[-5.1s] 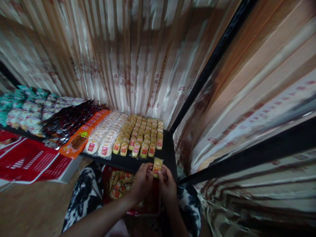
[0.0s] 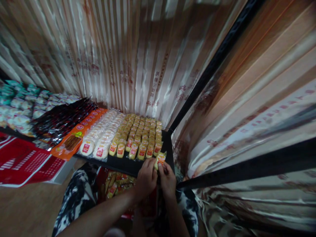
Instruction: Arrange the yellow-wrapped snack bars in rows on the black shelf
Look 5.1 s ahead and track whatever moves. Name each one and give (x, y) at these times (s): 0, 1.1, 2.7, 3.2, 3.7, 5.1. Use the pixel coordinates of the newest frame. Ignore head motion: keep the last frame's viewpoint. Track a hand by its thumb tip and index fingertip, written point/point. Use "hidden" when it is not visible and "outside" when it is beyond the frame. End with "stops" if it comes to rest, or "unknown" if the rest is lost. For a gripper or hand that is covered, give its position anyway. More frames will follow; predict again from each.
yellow-wrapped snack bar: (160, 160) (158, 154) stops
right hand: (160, 164)/(161, 161) (160, 158)/(162, 153) unknown

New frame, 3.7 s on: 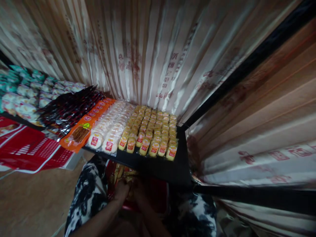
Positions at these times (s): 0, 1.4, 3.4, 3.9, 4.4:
left hand: (129, 183)/(129, 182) (160, 171)/(167, 162) unknown

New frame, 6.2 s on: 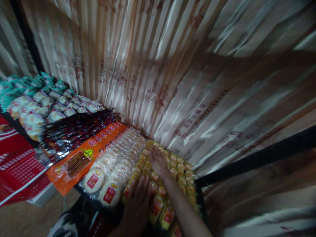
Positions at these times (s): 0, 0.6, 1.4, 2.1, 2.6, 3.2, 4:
left hand: (144, 197)/(152, 185) (147, 196)/(150, 183) (158, 236)/(166, 216) (151, 235)/(156, 220) (132, 215)/(140, 205) (132, 206)/(139, 198) (135, 207)/(139, 203)
right hand: (149, 153)/(151, 148) (150, 146)/(152, 142) (164, 176)/(161, 170) outside/(162, 223) (151, 232)/(147, 214) (153, 232)/(148, 216) (155, 234)/(152, 215)

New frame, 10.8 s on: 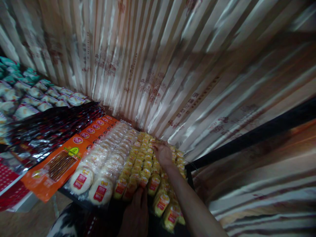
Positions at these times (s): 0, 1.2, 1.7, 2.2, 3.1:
left hand: (138, 207)/(145, 189) (139, 208)/(145, 190) (139, 208)/(148, 194) (144, 213)/(155, 199) (155, 211)/(158, 195)
right hand: (154, 147)/(151, 146) (160, 189)/(157, 182) (157, 184)/(153, 182) (160, 185)/(155, 180) (162, 160)/(158, 155)

